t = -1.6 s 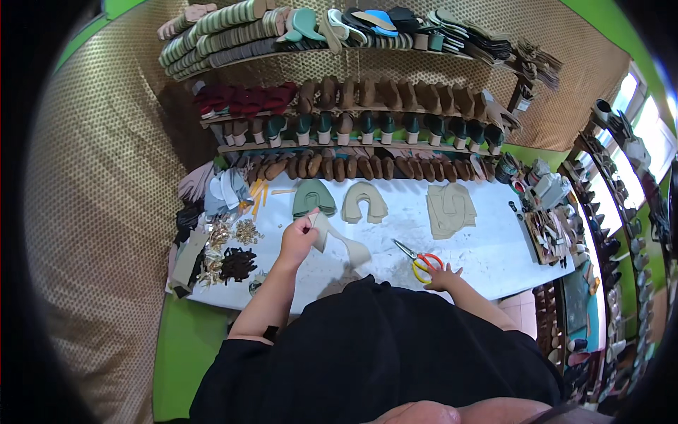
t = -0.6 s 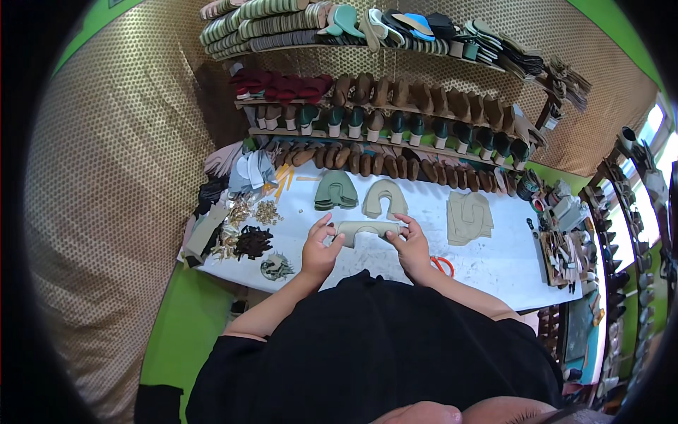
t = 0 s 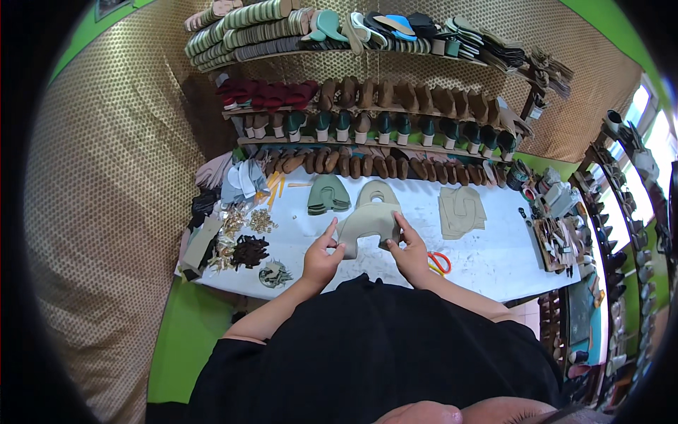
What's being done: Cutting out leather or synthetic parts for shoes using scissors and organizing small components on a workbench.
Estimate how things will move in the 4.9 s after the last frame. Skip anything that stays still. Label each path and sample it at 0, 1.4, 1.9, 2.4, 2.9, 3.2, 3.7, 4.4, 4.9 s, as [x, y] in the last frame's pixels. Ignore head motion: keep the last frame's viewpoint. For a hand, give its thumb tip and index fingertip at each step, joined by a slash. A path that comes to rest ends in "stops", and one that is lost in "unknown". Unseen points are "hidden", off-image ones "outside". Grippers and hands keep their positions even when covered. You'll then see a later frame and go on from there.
beige U-shaped leather shoe piece: [368, 222] [362, 234] [346, 245] [362, 255] [369, 257] [367, 252] [364, 261] [353, 245] [356, 251]
left hand: [344, 247]/[336, 221] [336, 242]/[332, 241] [352, 259]/[351, 254] [356, 261]/[356, 256] [362, 260]/[361, 258] [357, 258]/[357, 255] [358, 264]/[357, 260] [351, 253]/[351, 251] [360, 260]/[350, 234]
right hand: [390, 243]/[395, 214] [385, 236]/[386, 231] [365, 257]/[362, 233] [368, 255]/[367, 250] [375, 247]/[375, 244] [379, 245]/[379, 241] [367, 255]/[367, 250] [378, 249]/[385, 209] [370, 248]/[370, 244]

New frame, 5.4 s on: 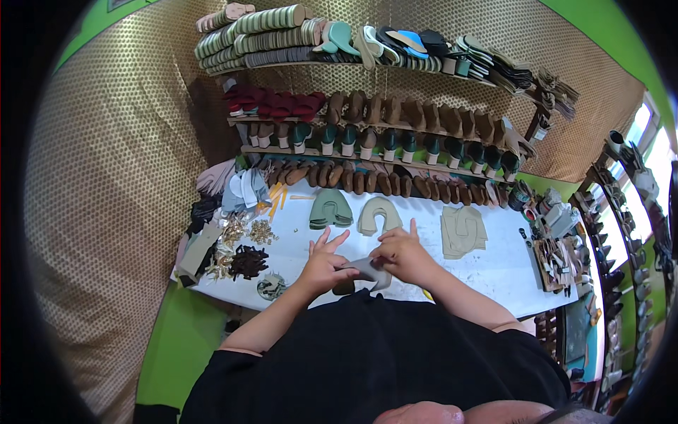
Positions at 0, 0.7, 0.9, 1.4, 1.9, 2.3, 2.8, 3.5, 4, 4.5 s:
beige U-shaped leather shoe piece: [362, 271] [380, 256] [387, 257] [371, 252] [341, 269] [341, 270] [343, 269] [351, 269] [348, 270] [362, 247]
scissors with red and yellow handles: [427, 294] [427, 294] [427, 294] [427, 294] [427, 294] [424, 279] [425, 279] [418, 304] [428, 295] [427, 294]
left hand: [357, 278]/[349, 273] [379, 262]/[375, 230] [383, 261]/[385, 255] [357, 241]/[355, 241] [343, 297]/[335, 279] [344, 297]/[335, 278] [346, 302]/[341, 279] [341, 280]/[341, 259] [333, 270]/[330, 262] [360, 241]/[357, 233]
right hand: [382, 265]/[374, 260] [397, 252]/[393, 247] [397, 264]/[398, 246] [446, 252]/[447, 252] [445, 274]/[446, 273] [436, 293]/[438, 277] [433, 295]/[437, 279] [418, 310]/[420, 308] [423, 297]/[422, 297] [419, 296]/[418, 296]

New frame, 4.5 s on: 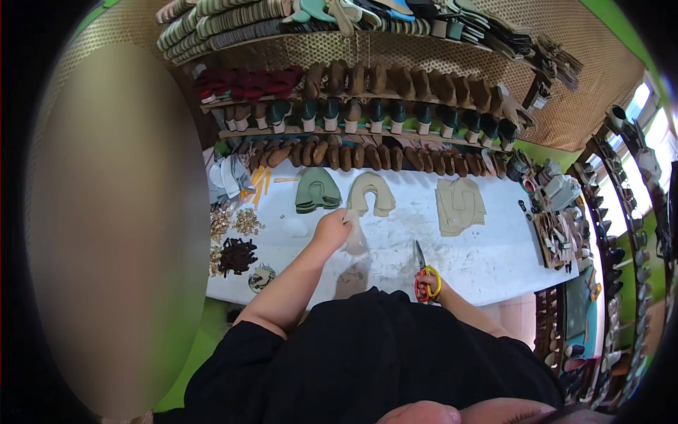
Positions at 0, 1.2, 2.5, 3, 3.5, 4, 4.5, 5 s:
beige U-shaped leather shoe piece: [353, 230] [326, 253] [282, 213] [338, 254] stops
scissors with red and yellow handles: [425, 275] [426, 274] [426, 275] [427, 273] [428, 273] [427, 275] [429, 276] [406, 289]
left hand: [350, 224]/[346, 216] [313, 279]/[315, 260] [277, 195]/[279, 193] [347, 275]/[345, 271] [349, 284]/[354, 272] [351, 282]/[357, 270] [352, 281]/[357, 269] [350, 278]/[353, 266]
right hand: [417, 277]/[416, 276] [421, 277]/[419, 277] [420, 275]/[420, 276] [420, 276]/[418, 278] [421, 276]/[418, 278] [424, 274]/[418, 275] [424, 275]/[422, 272] [397, 290]/[401, 289]

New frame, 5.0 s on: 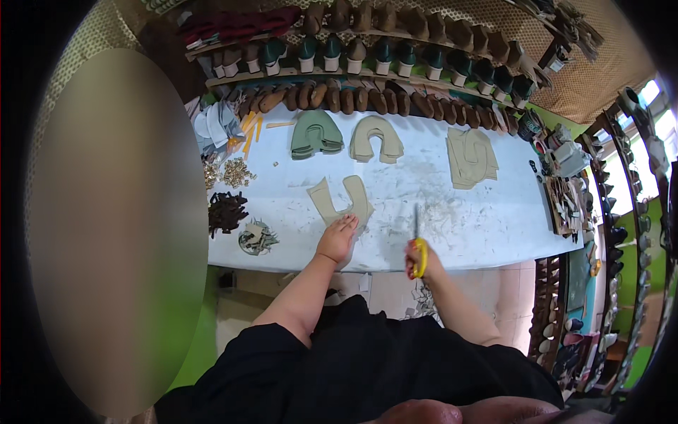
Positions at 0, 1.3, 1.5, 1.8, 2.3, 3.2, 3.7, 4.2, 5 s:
scissors with red and yellow handles: [417, 246] [367, 250] [367, 251] [368, 252] [370, 253] [379, 251] stops
left hand: [353, 233]/[357, 219] [360, 237]/[364, 225] [361, 238]/[365, 226] [361, 240]/[366, 227] stops
right hand: [406, 246]/[409, 246] [362, 236]/[360, 248] [363, 236]/[359, 249] [365, 237]/[361, 250] [365, 238]/[362, 252] [372, 243]/[377, 260] [371, 243]/[376, 259] [375, 240]/[381, 255] [375, 245]/[381, 261]

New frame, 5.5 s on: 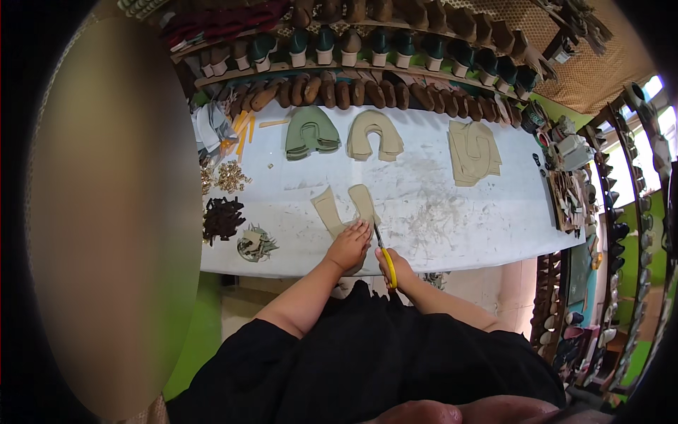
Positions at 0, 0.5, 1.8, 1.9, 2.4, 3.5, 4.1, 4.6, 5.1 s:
scissors with red and yellow handles: [385, 254] [386, 253] [385, 249] [386, 246] [389, 245] [390, 237] [390, 232] stops
left hand: [368, 246]/[370, 227] [367, 241]/[368, 228] [370, 242]/[370, 227] [371, 242]/[370, 227] [367, 242]/[371, 226] [367, 244]/[372, 231] [367, 246]/[371, 236] stops
right hand: [376, 249]/[381, 263] [378, 248]/[381, 261] [377, 241]/[381, 256] [376, 240]/[381, 254] [380, 240]/[386, 252] [380, 232]/[387, 241] [379, 227]/[387, 238] stops

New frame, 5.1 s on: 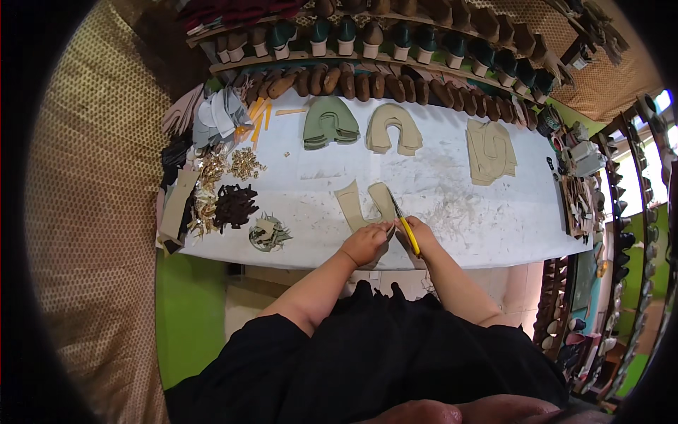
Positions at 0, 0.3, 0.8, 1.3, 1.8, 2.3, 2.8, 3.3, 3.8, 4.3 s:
beige U-shaped leather shoe piece: [367, 212] [368, 213] [366, 213] [366, 213] [367, 214] [368, 213] [368, 207] [364, 204] [349, 189] [398, 164]
scissors with red and yellow handles: [405, 223] [404, 220] [402, 218] [401, 216] [406, 211] [441, 216] [440, 215] [437, 216] [431, 210] [434, 210]
left hand: [382, 241]/[386, 234] [383, 241]/[386, 235] [383, 241]/[386, 233] [383, 242]/[386, 235] [381, 242]/[388, 232] [380, 240]/[388, 228] [378, 231]/[384, 223] [369, 222]/[368, 220] [338, 174]/[337, 173] [371, 181]/[378, 173]
right hand: [394, 221]/[402, 228] [393, 220]/[402, 225] [392, 219]/[404, 222] [390, 217]/[404, 220] [397, 208]/[405, 219] [440, 222]/[452, 211] [440, 222]/[451, 210] [435, 222]/[446, 211] [432, 219]/[440, 207] [435, 220]/[442, 205]

